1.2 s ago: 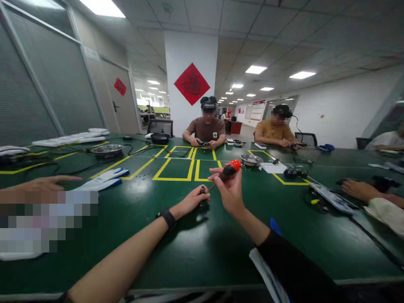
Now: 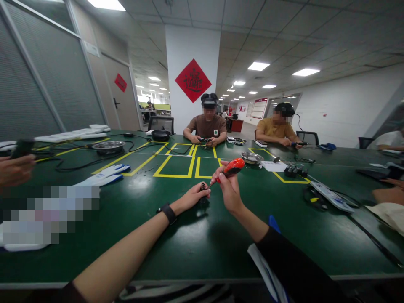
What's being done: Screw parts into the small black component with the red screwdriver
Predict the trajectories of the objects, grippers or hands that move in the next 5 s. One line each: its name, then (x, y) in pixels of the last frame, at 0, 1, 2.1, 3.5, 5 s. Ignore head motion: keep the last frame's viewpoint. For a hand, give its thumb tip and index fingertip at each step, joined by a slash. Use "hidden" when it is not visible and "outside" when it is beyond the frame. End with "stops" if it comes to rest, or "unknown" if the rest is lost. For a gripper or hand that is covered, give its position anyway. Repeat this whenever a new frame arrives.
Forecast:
right hand: (222, 174)/(224, 165) (222, 175)/(221, 170) (218, 175)/(218, 166) (216, 175)/(216, 168) (212, 177)/(212, 176)

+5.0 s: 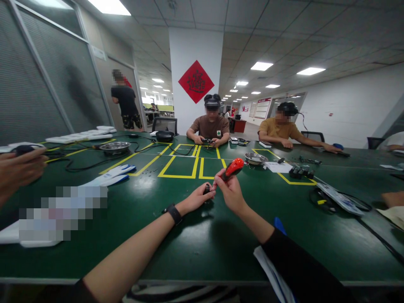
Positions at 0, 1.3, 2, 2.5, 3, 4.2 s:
left hand: (216, 192)/(213, 193) (216, 200)/(213, 195) stops

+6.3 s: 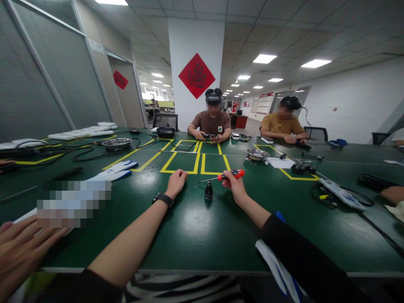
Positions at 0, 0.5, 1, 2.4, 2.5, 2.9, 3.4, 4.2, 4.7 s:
red and black screwdriver: (228, 176) (219, 179) (223, 177) (220, 191) stops
left hand: (187, 172)/(187, 176) (189, 173)/(190, 178) (191, 173)/(193, 182) (201, 175)/(201, 176) (200, 172)/(200, 172) (204, 172)/(205, 163) (209, 178)/(211, 169) (209, 178)/(205, 168) (209, 197)/(210, 186)
right hand: (226, 173)/(223, 176) (217, 177)/(215, 178) (222, 174)/(219, 176) (224, 189)/(216, 187) (223, 184)/(216, 180) (211, 183)/(210, 179) (213, 184)/(210, 182) (219, 179)/(217, 178) (216, 185)/(215, 185)

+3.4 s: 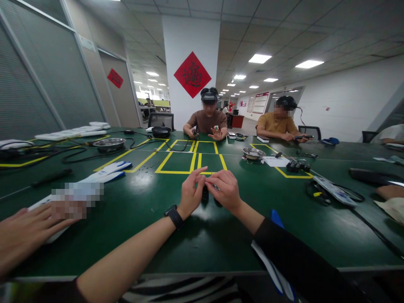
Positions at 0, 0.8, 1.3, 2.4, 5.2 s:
red and black screwdriver: (217, 189) (217, 189) (217, 189) (217, 189) (224, 183)
left hand: (204, 178)/(206, 169) (205, 178)/(201, 168) (205, 197)/(206, 186) (205, 199)/(208, 188) (232, 224)/(248, 244)
right hand: (208, 184)/(206, 182) (214, 179)/(213, 177) (212, 185)/(211, 184) (211, 186)/(210, 182) (221, 180)/(215, 178)

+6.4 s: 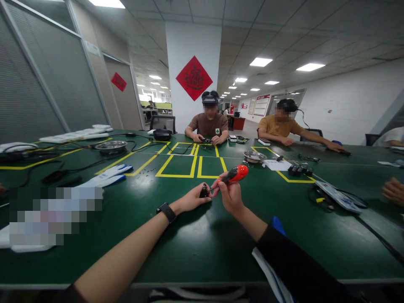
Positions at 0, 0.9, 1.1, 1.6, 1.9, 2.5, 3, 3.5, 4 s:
red and black screwdriver: (230, 177) (225, 168) (222, 166) (223, 166) (226, 170) (228, 172) (222, 170) (223, 171) (225, 166)
right hand: (220, 182)/(219, 180) (218, 177)/(217, 170) (218, 178)/(216, 171) (219, 178)/(217, 171) (216, 180)/(221, 176) (216, 181)/(223, 174) (218, 182)/(219, 173) (217, 182)/(219, 175) (222, 177)/(219, 171)

